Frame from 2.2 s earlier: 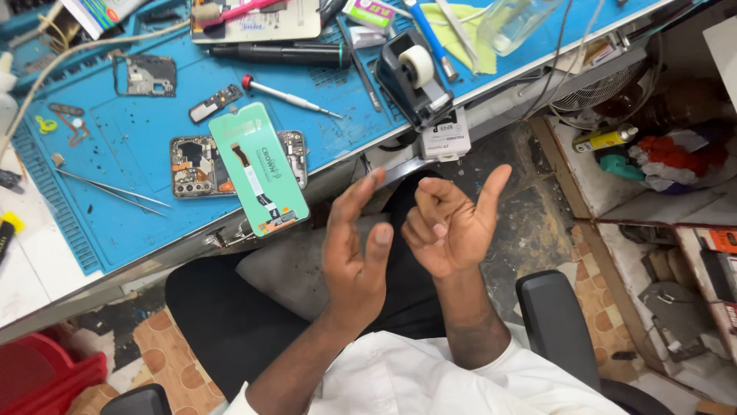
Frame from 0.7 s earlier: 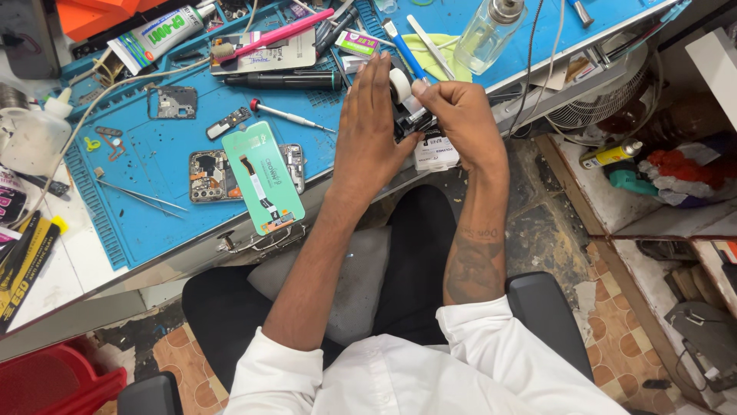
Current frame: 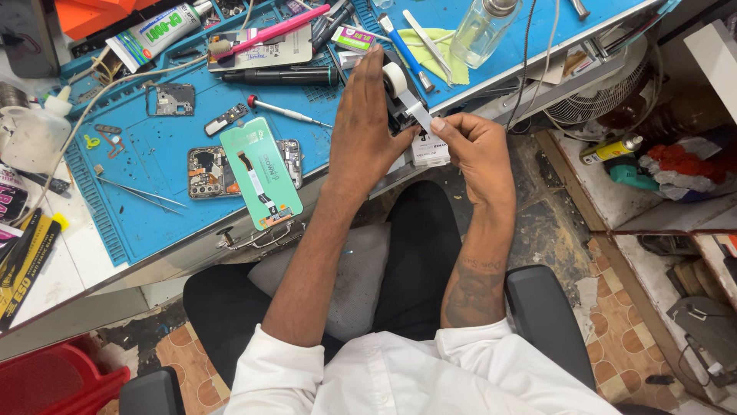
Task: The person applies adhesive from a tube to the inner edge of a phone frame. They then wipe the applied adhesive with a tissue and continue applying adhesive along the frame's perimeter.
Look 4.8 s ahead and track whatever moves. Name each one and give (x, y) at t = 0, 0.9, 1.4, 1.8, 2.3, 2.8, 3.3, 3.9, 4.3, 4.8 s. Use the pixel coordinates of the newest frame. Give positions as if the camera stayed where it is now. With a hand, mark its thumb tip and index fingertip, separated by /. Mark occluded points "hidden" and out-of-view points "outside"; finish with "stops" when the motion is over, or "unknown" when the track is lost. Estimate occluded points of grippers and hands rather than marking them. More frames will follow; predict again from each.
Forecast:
strip of clear tape: (423, 118) (415, 166) (372, 197) (354, 231) (326, 272) (332, 272) (326, 252) (322, 250) (348, 238) (347, 246)
left hand: (418, 132)/(377, 49) (389, 127)/(372, 72) (367, 238)/(357, 238) (359, 265)/(330, 242) (322, 266)/(326, 287) (328, 280)/(316, 288) (325, 261)/(304, 262) (315, 258)/(307, 269) (273, 258)/(266, 267) (296, 245)/(340, 249)
right hand: (436, 122)/(433, 132) (467, 164)/(428, 171) (428, 275)/(395, 183) (410, 291)/(369, 211) (371, 256)/(380, 209) (344, 257)/(346, 251) (345, 241)/(338, 242) (344, 238)/(336, 237) (361, 226)/(354, 227) (358, 237)/(358, 235)

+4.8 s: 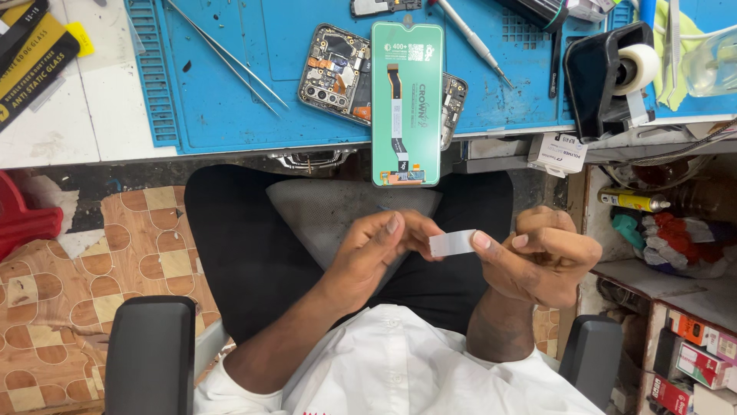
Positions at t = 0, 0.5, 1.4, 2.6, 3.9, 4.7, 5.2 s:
strip of clear tape: (453, 243) (484, 262) outside outside outside outside outside
left hand: (394, 218)/(436, 239) (311, 309)/(450, 279) outside outside outside outside outside
right hand: (461, 235)/(478, 240) (511, 242)/(525, 257) outside outside outside outside outside

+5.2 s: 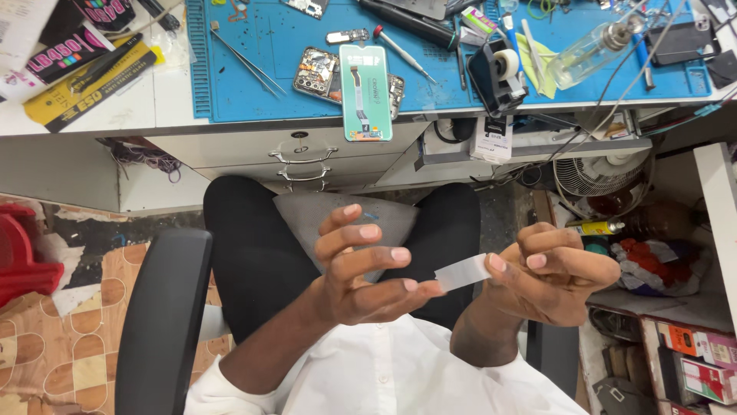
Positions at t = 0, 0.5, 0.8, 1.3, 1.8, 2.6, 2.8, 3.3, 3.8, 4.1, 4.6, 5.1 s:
strip of clear tape: (463, 273) (392, 188) (375, 175) (377, 189) (385, 186) (381, 182) (381, 183) (380, 183) (380, 185) (380, 183) (379, 170) (381, 161)
left hand: (444, 288)/(414, 287) (391, 204)/(376, 200) (372, 185)/(363, 186) (372, 193)/(363, 191) (374, 192)/(367, 185) (353, 175)/(364, 181) (352, 179)/(362, 184) (353, 178)/(362, 186) (352, 177)/(364, 184) (350, 176)/(363, 182) (367, 178)/(359, 178) (368, 173)/(368, 167)
right hand: (482, 258)/(494, 267) (430, 193)/(456, 171) (399, 190)/(420, 173) (387, 196)/(392, 186) (392, 198)/(405, 186) (399, 201)/(396, 181) (400, 200)/(395, 180) (402, 206)/(395, 179) (404, 209)/(396, 182) (401, 205)/(396, 180) (386, 176)/(400, 158) (380, 166)/(395, 145)

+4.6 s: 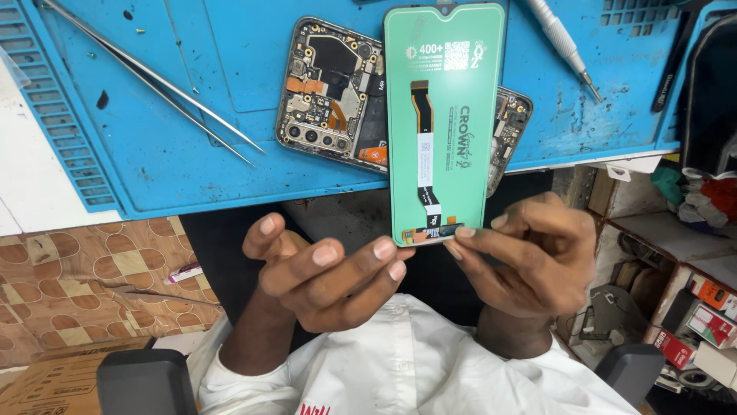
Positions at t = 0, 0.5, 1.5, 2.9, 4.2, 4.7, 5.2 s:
green replacement phone screen: (442, 124) (437, 118) (447, 122) (436, 229) outside outside outside
strip of clear tape: (433, 240) (439, 225) (439, 224) (433, 284) hidden hidden hidden
left hand: (410, 255)/(396, 271) (411, 240)/(415, 243) (407, 233)/(415, 231) (402, 300)/(405, 251) outside (336, 364)/(329, 318) (339, 387)/(327, 335)
right hand: (441, 235)/(474, 226) (435, 223)/(472, 203) (537, 211)/(534, 214) (467, 269)/(450, 259) outside outside outside

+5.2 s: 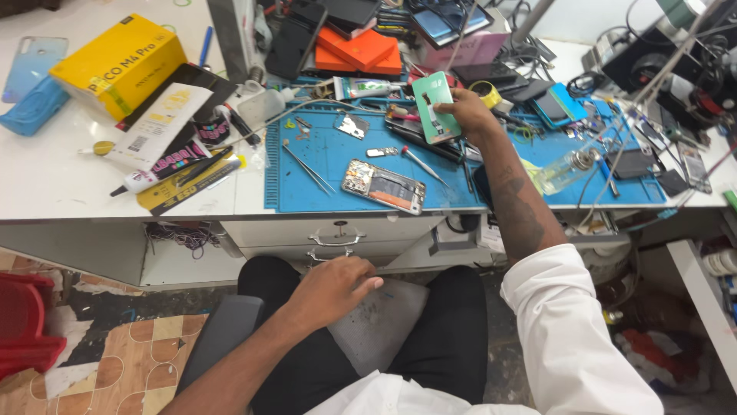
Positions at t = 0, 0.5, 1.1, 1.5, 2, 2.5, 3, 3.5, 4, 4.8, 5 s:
green replacement phone screen: (435, 107) (434, 105) (414, 63) (389, 47) (385, 38) stops
open phone frame: (383, 187) (383, 187) (383, 187) (383, 187) (383, 187) (383, 187) (390, 176) (431, 203) (432, 245) (364, 282) (366, 290)
left hand: (379, 283)/(369, 278) (374, 278)/(363, 271) (372, 277)/(361, 272) (371, 277)/(360, 270) (373, 277)/(360, 269) (378, 277)/(366, 268) (377, 259)/(368, 248) (435, 228)/(418, 166) (424, 258)/(398, 237) (341, 267)/(378, 265) (346, 272)/(379, 271)
right hand: (435, 108)/(435, 97) (432, 104)/(432, 98) (423, 60)/(422, 61) (393, 42)/(394, 43) (395, 37)/(397, 42) (389, 194)/(392, 156) (406, 209)/(395, 170) (443, 218)/(430, 187) (432, 256)/(419, 245) (325, 183)/(325, 187) (238, 188)/(236, 180)

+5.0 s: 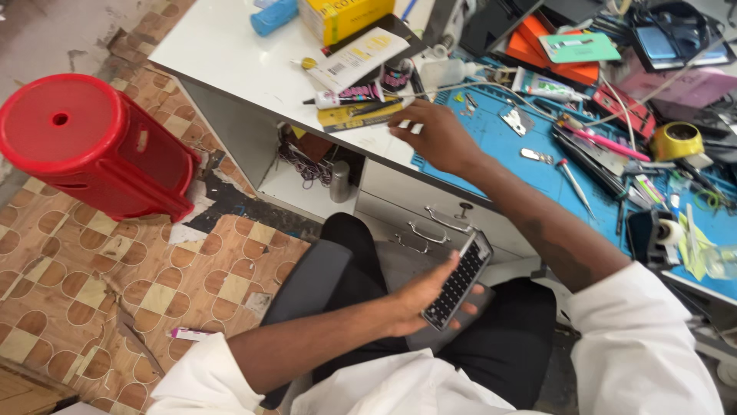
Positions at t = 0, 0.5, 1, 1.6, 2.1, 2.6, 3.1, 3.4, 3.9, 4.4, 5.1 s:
open phone frame: (457, 280) (439, 285) (437, 279) (423, 258) (458, 364) (439, 355) (447, 342) (453, 327) (451, 306) (449, 301) (448, 300)
black, pink and white glue tube: (348, 96) hidden hidden (445, 166) (430, 314) outside outside outside (449, 391) (452, 385) (453, 384)
left hand: (451, 253)/(477, 269) (451, 252)/(476, 269) (446, 251)/(472, 265) (412, 218)/(445, 225) (418, 318)/(465, 322) (415, 316)/(455, 320) (419, 306)/(457, 308) (422, 296)/(460, 298) (420, 288)/(456, 286) stops
right hand: (392, 132)/(391, 125) (298, 114)/(300, 108) (300, 86)/(301, 81) (494, 117)/(482, 127) outside outside outside outside outside/(469, 412) outside/(472, 402) outside/(480, 396)

